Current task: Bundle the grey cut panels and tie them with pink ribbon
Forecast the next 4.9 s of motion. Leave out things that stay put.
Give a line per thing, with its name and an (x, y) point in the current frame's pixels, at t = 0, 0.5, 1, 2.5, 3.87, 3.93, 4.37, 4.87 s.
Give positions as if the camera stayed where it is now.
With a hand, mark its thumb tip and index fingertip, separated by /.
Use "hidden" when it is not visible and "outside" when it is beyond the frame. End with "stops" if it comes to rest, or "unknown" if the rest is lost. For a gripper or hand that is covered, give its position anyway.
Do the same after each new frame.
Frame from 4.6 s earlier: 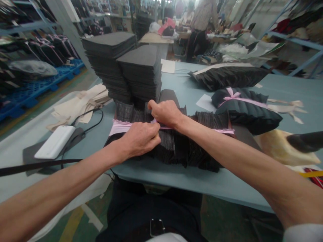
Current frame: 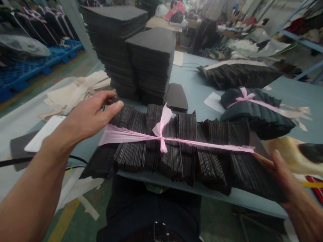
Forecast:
bundle of dark grey cut panels: (177, 148) (177, 148) (185, 150) (179, 149) (177, 151) (177, 150) (178, 152) (173, 149)
left hand: (118, 104)/(114, 97) (158, 97)/(145, 96) (173, 105)/(163, 110) (169, 113)/(160, 121) (171, 114)/(161, 118) (171, 113)/(161, 119) (172, 113)/(160, 120) (178, 103)/(168, 110)

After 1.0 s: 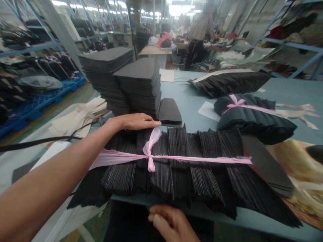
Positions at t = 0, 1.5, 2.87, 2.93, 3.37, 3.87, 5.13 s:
bundle of dark grey cut panels: (174, 168) (171, 167) (167, 170) (166, 169) (167, 171) (161, 169) (160, 164)
left hand: (161, 122)/(156, 127) (159, 129)/(154, 137) (161, 130)/(155, 134) (160, 130)/(155, 134) (161, 129)/(154, 136) (165, 120)/(160, 126) (198, 130)/(185, 142)
right hand: (159, 211)/(149, 209) (159, 196)/(150, 199) outside/(113, 239) (114, 238)/(112, 233) (123, 216)/(121, 213) (142, 231)/(142, 221) (205, 197)/(188, 206)

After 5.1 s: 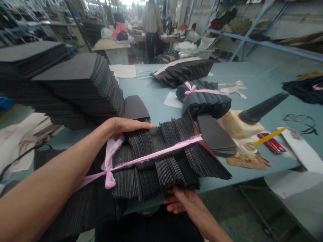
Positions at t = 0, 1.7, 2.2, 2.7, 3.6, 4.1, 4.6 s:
pink ribbon: (109, 171) (105, 174) (104, 177) (105, 176) (106, 175) stops
left hand: (156, 126)/(152, 139) (160, 128)/(150, 140) (173, 116)/(170, 134) (171, 120)/(170, 131) (175, 121)/(172, 132) (175, 122)/(173, 132) (184, 125)/(177, 131)
right hand: (174, 185)/(166, 198) (175, 185)/(165, 193) (212, 188)/(217, 177) (216, 180)/(211, 162) (213, 187)/(220, 162) (210, 182)/(218, 161) (196, 177)/(214, 158)

